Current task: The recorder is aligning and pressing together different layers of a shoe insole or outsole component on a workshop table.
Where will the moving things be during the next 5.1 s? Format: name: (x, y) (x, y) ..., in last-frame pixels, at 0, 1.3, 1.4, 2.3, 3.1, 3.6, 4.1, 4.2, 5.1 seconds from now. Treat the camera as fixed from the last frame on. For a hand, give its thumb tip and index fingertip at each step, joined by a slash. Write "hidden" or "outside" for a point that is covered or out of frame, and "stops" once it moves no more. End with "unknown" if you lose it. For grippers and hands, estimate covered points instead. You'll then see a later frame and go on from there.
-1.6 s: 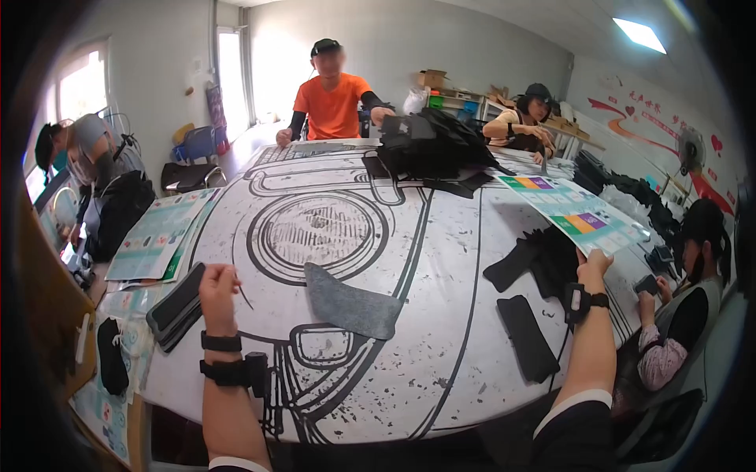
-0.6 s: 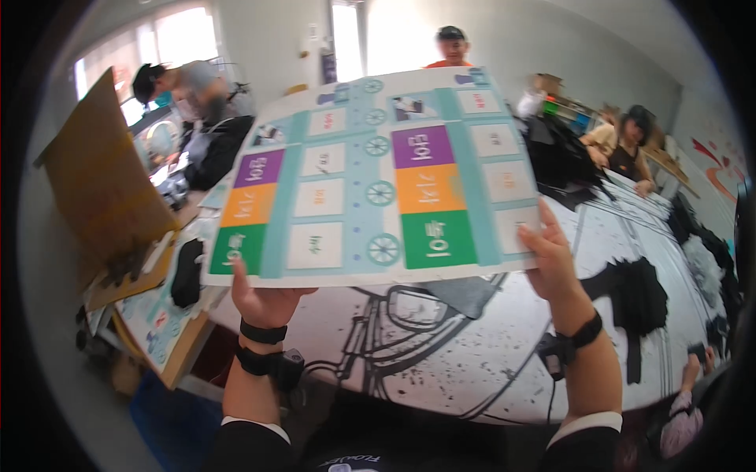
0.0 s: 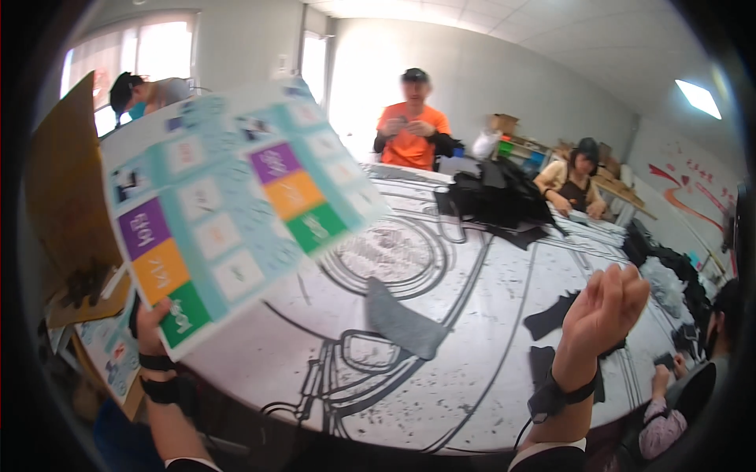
colorful printed cardboard sheet: (230, 201) (219, 202) (223, 203) (237, 218) stops
gray felt fabric piece: (402, 323) (402, 323) (402, 323) (402, 323) (402, 323) (402, 323) (402, 323) (412, 322) (429, 324)
left hand: (165, 299)/(168, 275) (198, 231)/(199, 227) (199, 232)/(199, 227) (194, 242)/(172, 233) (386, 285)/(385, 268) (359, 295)/(360, 284) (377, 311)/(369, 284) (379, 321)/(375, 285) (381, 314)/(385, 299)
right hand: (606, 294)/(616, 296) (540, 396)/(555, 407) (538, 401)/(549, 411) (515, 445)/(569, 419) (518, 339)/(538, 360) (500, 318)/(512, 330) (486, 326)/(496, 335) (468, 339)/(474, 338) (457, 363)/(455, 362)

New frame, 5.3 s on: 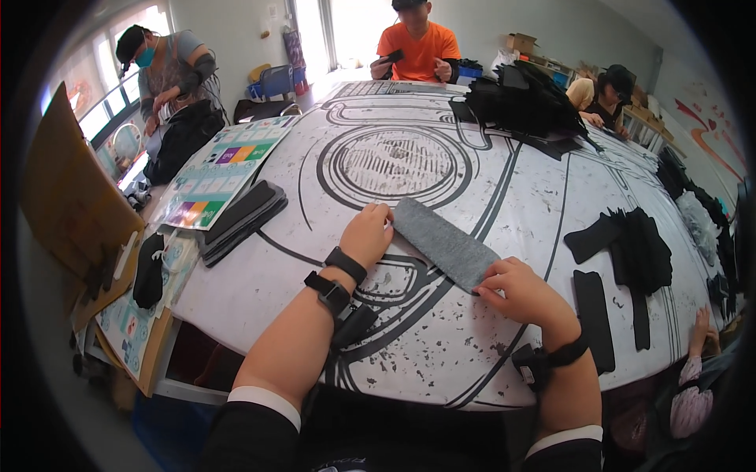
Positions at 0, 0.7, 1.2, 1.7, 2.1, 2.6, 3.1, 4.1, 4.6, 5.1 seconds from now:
gray felt fabric piece: (444, 244) (433, 266) (425, 277) (427, 279) (427, 279) (427, 279) (427, 279) (427, 279) (427, 279) (427, 285)
black fabric piece: (593, 319) (593, 319) (593, 319) (593, 319) (591, 318) (598, 268) (460, 243) (430, 247) (426, 280) (428, 268)
left hand: (389, 226)/(389, 218) (380, 276)/(385, 267) (381, 269)/(393, 263) (314, 192)/(319, 178) (320, 192)/(324, 179) (333, 198)/(340, 180) (388, 242)/(401, 243) (365, 257)/(362, 268) (360, 283)/(348, 293) (363, 274)/(355, 277)
right hand: (485, 293)/(484, 295) (536, 242)/(546, 231) (546, 244)/(545, 235) (612, 322)/(621, 308) (582, 355)/(604, 338) (599, 318)/(619, 300) (513, 251)/(516, 236) (499, 279)/(503, 287) (493, 297)/(496, 305) (491, 286)/(495, 284)

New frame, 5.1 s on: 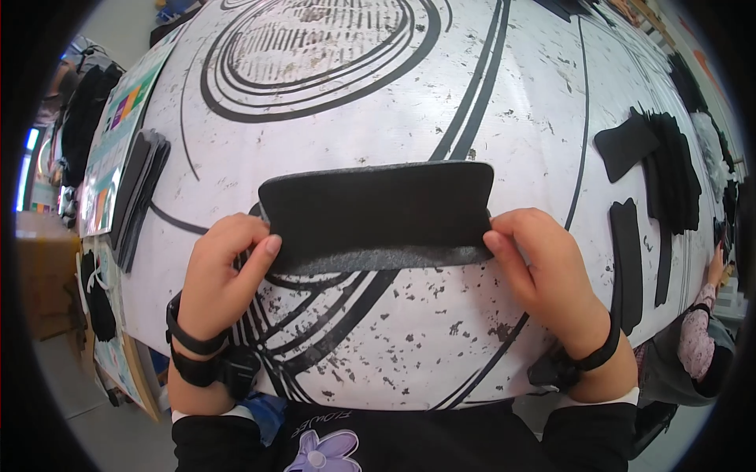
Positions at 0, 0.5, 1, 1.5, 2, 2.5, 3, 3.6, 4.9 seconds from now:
gray felt fabric piece: (376, 255) (399, 293) (403, 313) (396, 313) (404, 309) (403, 308) (394, 303) stops
black fabric piece: (376, 212) (405, 321) (396, 342) (390, 340) (393, 338) (393, 344) (401, 343) (399, 337) (393, 336)
left hand: (271, 243)/(263, 248) (307, 356)/(294, 352) (296, 370)/(289, 375) (283, 366)/(280, 373) (287, 365)/(282, 371) (288, 364)/(283, 372) (311, 365)/(300, 371) (310, 363)/(299, 369) (299, 359)/(287, 363)
right hand: (492, 237)/(499, 232) (512, 345)/(520, 343) (501, 366)/(507, 365) (496, 364)/(504, 363) (493, 360)/(503, 362) (495, 360)/(506, 364) (509, 361)/(513, 363) (508, 356)/(513, 359) (488, 350)/(503, 359)

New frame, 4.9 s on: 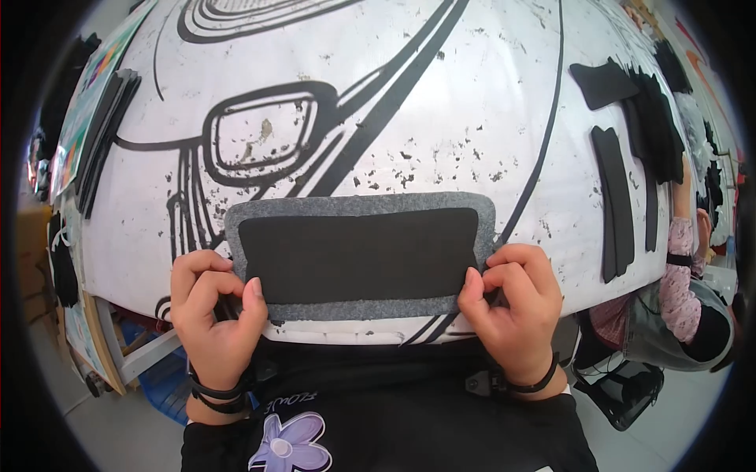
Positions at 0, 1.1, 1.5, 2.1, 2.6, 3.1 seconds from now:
gray felt fabric piece: (360, 206) (487, 267) stops
black fabric piece: (359, 256) (339, 263) stops
left hand: (250, 290)/(235, 292) (329, 269)/(310, 207) stops
right hand: (474, 276)/(493, 285) (346, 281)/(355, 208) (351, 274)/(361, 205) (355, 277)/(362, 208) unknown

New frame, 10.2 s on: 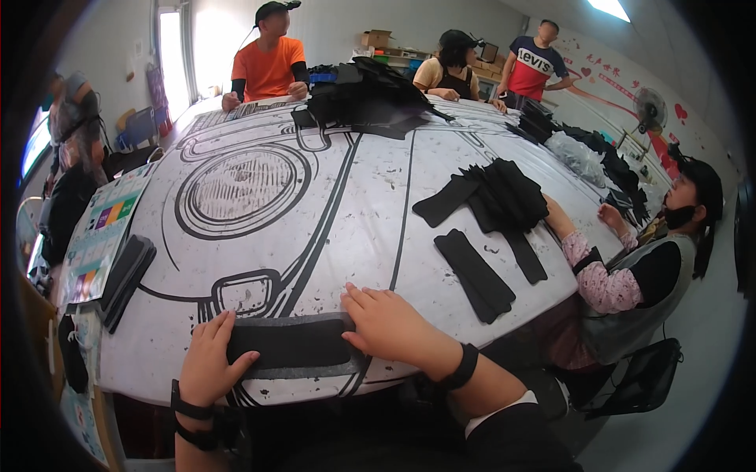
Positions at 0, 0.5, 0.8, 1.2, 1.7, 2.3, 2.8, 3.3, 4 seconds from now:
gray felt fabric piece: (289, 323) (274, 329) (272, 335) (263, 226) (293, 228) (243, 258) (288, 227) stops
black fabric piece: (289, 346) (282, 353) (280, 358) (265, 323) (250, 277) (236, 218) (292, 251) stops
left hand: (252, 358)/(228, 316) (239, 369)/(218, 341) (234, 371)/(219, 352) (210, 257)/(206, 247) (233, 262)/(238, 261) (148, 235)/(149, 215) (225, 242)/(231, 229) (237, 249)/(243, 235) (235, 248)/(239, 237)
right hand: (350, 333)/(347, 296) (332, 341)/(322, 300) (335, 344)/(315, 299) (355, 216)/(341, 223) (373, 226)/(365, 214) (375, 243)/(366, 189) (361, 233)/(342, 221) (362, 231)/(355, 221) (352, 240)/(349, 225)

